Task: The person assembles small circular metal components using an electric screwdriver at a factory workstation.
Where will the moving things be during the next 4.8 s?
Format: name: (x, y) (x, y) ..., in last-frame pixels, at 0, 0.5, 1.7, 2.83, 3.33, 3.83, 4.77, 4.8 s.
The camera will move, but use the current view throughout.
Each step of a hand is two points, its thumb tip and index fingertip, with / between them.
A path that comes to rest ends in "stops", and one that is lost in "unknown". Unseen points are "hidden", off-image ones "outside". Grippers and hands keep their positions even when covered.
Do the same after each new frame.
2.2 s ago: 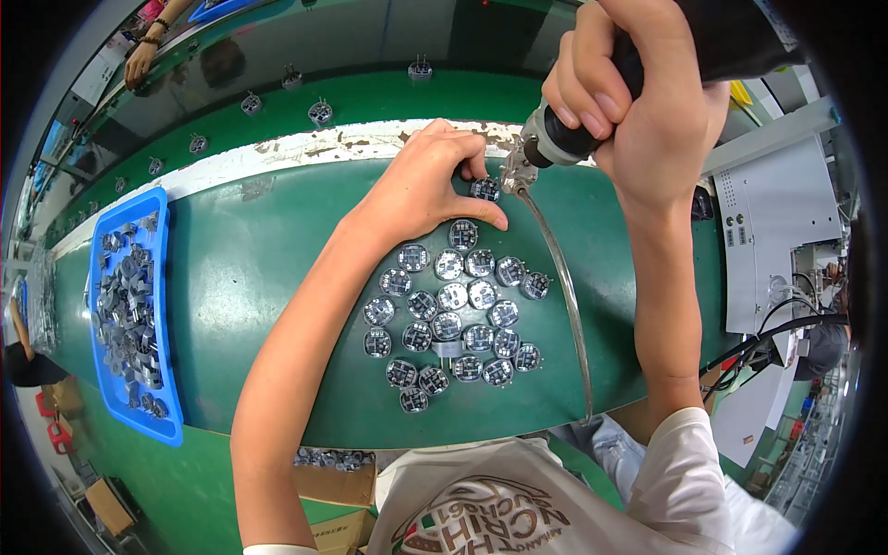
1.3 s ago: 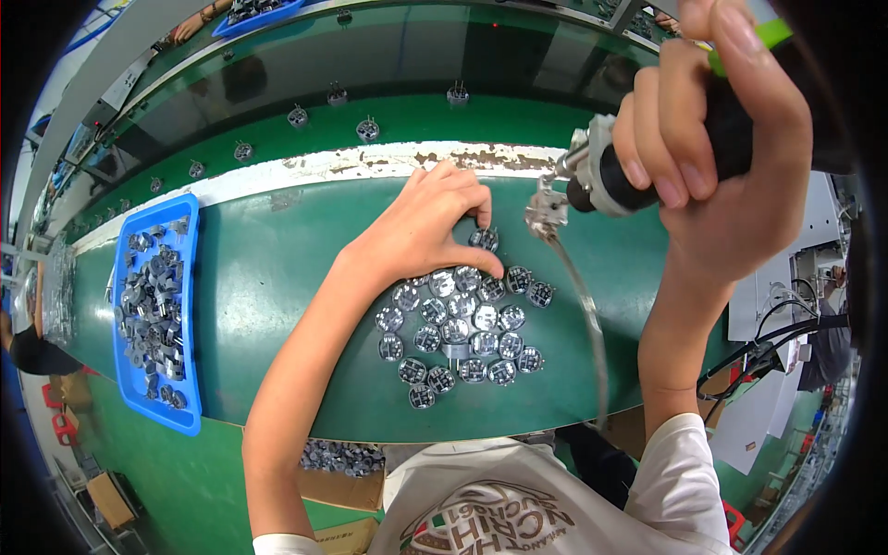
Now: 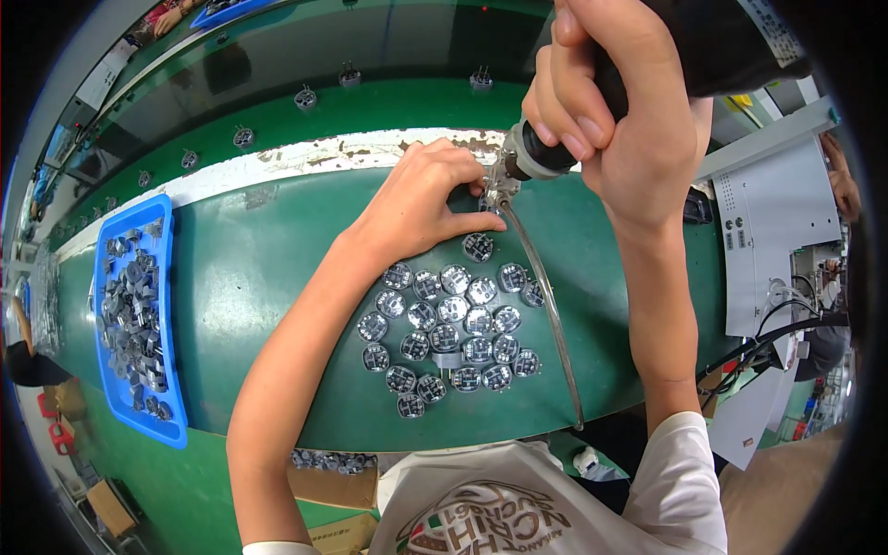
black electric screwdriver: (624, 90) (572, 76) (630, 92) (643, 61) (730, 177) (727, 266) (775, 288) (774, 289)
small round metal component: (490, 203) (484, 203) (467, 210) (497, 203) hidden hidden hidden hidden
handful of round metal components: (413, 300) (413, 300) (413, 300) (413, 300) (447, 269) (416, 271) (190, 249) (164, 258)
left hand: (491, 225)/(487, 180) (495, 224)/(482, 185) (498, 236)/(455, 194) (504, 236)/(457, 198) (492, 291)/(473, 218) (460, 264)/(438, 215) (188, 201)/(196, 189) (147, 214)/(153, 202)
right hand: outside/(591, 32) outside/(537, 2) outside/(597, 41) outside/(575, 19) (683, 146)/(690, 169) (693, 243)/(699, 231) (764, 223)/(757, 238) (766, 226)/(758, 241)

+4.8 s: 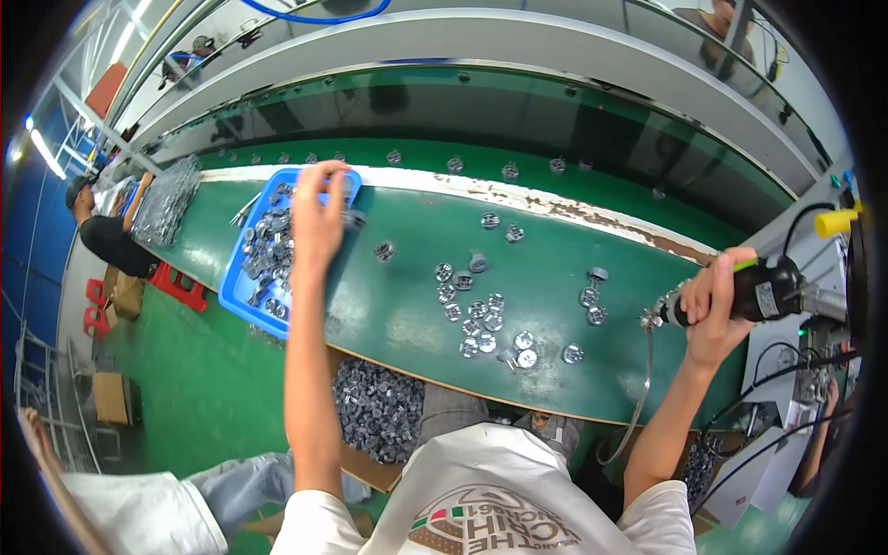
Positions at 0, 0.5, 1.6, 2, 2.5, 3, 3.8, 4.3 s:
black electric screwdriver: (733, 297) (727, 294) (721, 309) (720, 304) (728, 303) (738, 303) (728, 299) (742, 278)
bunch of round metal components: (479, 315) (479, 315) (491, 304) (486, 299) (470, 297) (470, 277) (339, 389) hidden
left hand: (350, 177)/(355, 172) (291, 232)/(281, 208) (503, 313)/(493, 291) (499, 308)/(487, 288) (615, 354)/(617, 289) (551, 258)/(537, 214) (353, 404)/(336, 387) (465, 172)/(449, 155)
right hand: (721, 252)/(718, 264) (722, 254)/(718, 263) (715, 271)/(714, 280) (716, 267)/(710, 274) (717, 266)/(711, 275) (736, 268)/(727, 275) (744, 258)/(732, 273) (756, 231)/(740, 239)

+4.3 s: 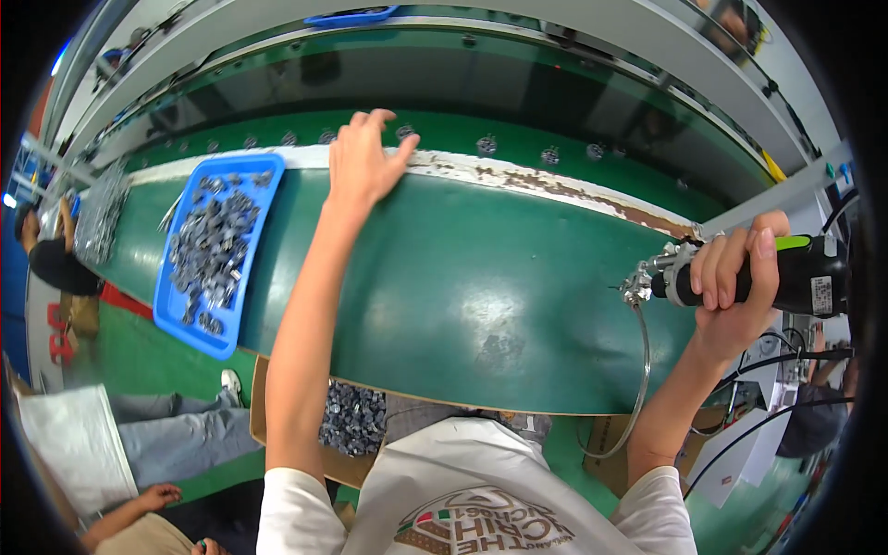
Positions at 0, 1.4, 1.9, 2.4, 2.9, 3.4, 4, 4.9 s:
black electric screwdriver: (749, 277) (652, 246) (636, 236) (688, 269) (665, 260) (658, 256) (641, 247) (675, 160)
small round metal component: (405, 135) (552, 281) (553, 280) (547, 274) (547, 274) (547, 275) (547, 274) (545, 294)
small round metal component: hidden (410, 150) (410, 150) (410, 150) (410, 150) (410, 150) (410, 150) (443, 139)
left hand: (411, 143)/(393, 124) (545, 299)/(555, 271) (546, 298)/(552, 271) (554, 304)/(544, 264) (555, 306)/(540, 263) (556, 304)/(541, 262) (557, 302)/(542, 263) (444, 146)/(426, 140)
right hand: (767, 226)/(748, 233) (721, 226)/(683, 201) (702, 193)/(653, 183) (758, 269)/(711, 248) (736, 245)/(704, 221) (726, 237)/(696, 215) (705, 198)/(660, 196) (684, 94)/(653, 108)

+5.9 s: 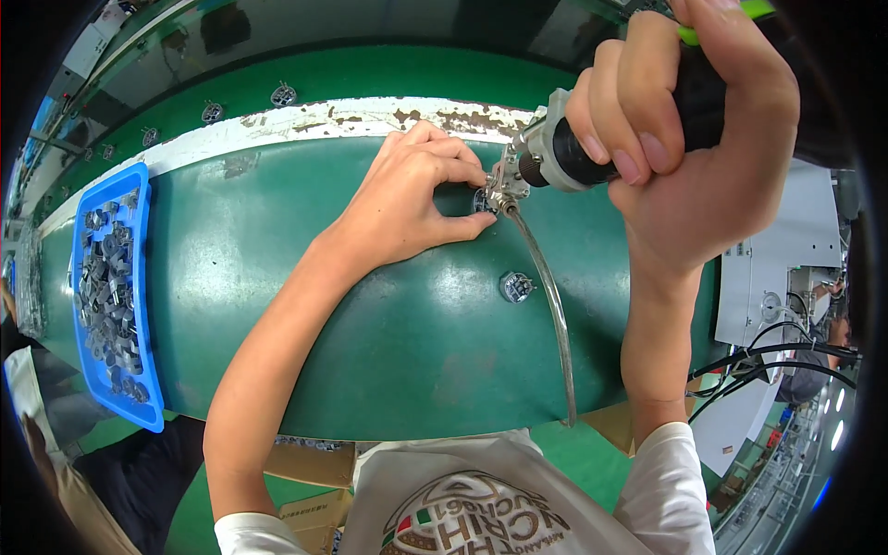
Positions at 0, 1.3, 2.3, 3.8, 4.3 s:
black electric screwdriver: (666, 118) (683, 117) (711, 124) (661, 89) (639, 74)
small round metal component: (486, 201) (466, 195) (467, 206) (471, 251) (471, 251)
small round metal component: (283, 94) (283, 94) (283, 94) (484, 193) (484, 192)
left hand: (468, 219)/(473, 185) (476, 214)/(443, 184) (477, 218)/(439, 186) (477, 210)/(468, 177) (486, 212)/(470, 175)

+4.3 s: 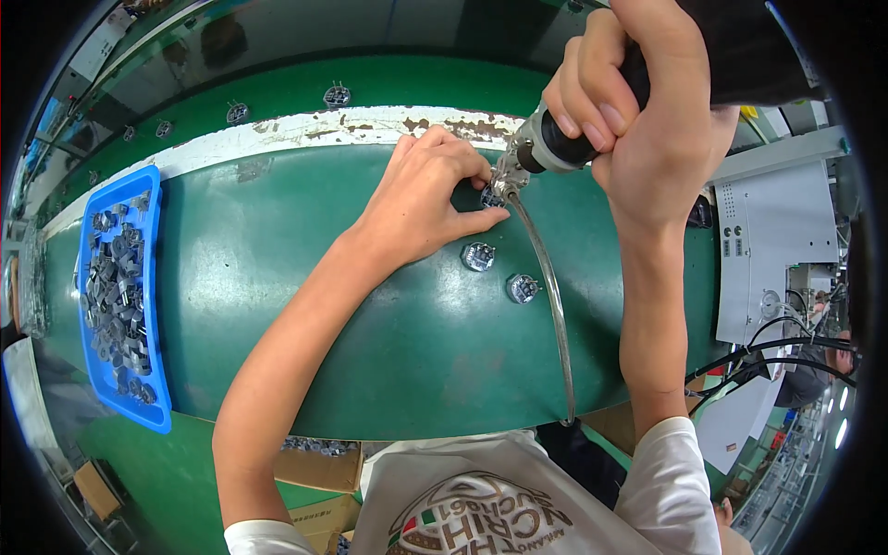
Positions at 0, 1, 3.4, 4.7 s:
black electric screwdriver: (635, 86) (649, 100) hidden (661, 88)
small round metal component: (493, 197) (481, 192) (515, 202) (515, 202)
small round metal component: (337, 96) (337, 96) (493, 212) (481, 206)
left hand: (493, 218)/(477, 182) (502, 221)/(457, 184) (476, 224)/(469, 190) (479, 215)/(446, 188)
right hand: outside/(599, 10) outside/(629, 7) unknown

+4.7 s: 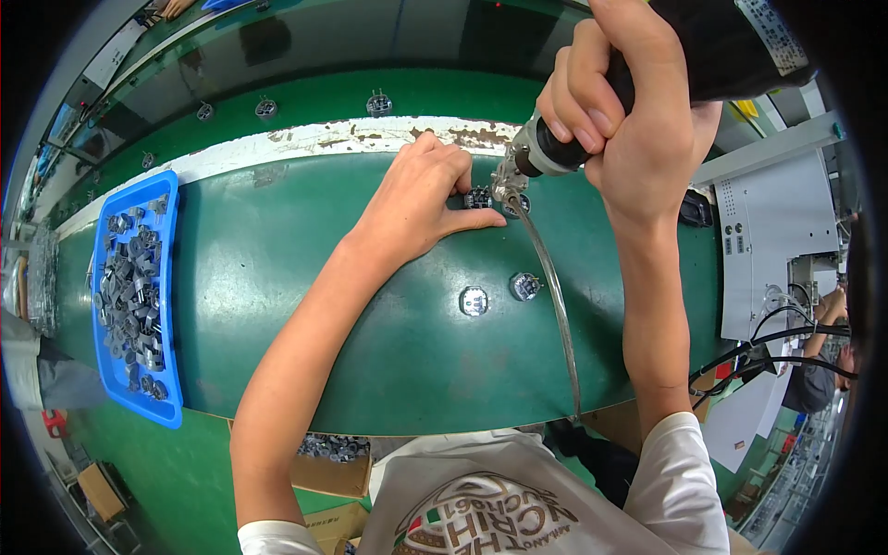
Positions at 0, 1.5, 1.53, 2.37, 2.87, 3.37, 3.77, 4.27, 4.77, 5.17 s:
black electric screwdriver: (631, 86) (708, 108) (714, 109) (632, 92) (622, 89) (618, 90) (587, 73) (648, 59) (637, 92) (628, 93)
small round metal component: (477, 200) (473, 199) (474, 200) (439, 210) (431, 212) (428, 212) (428, 214) (421, 212) stops
left hand: (483, 220)/(451, 194) (495, 228)/(456, 190) (496, 229)/(456, 191) (485, 216)/(472, 191) stops
right hand: outside/(587, 4) (758, 32)/outside (762, 33)/(693, 0) (671, 6)/outside outside/(585, 3) outside outside/(560, 16) unknown

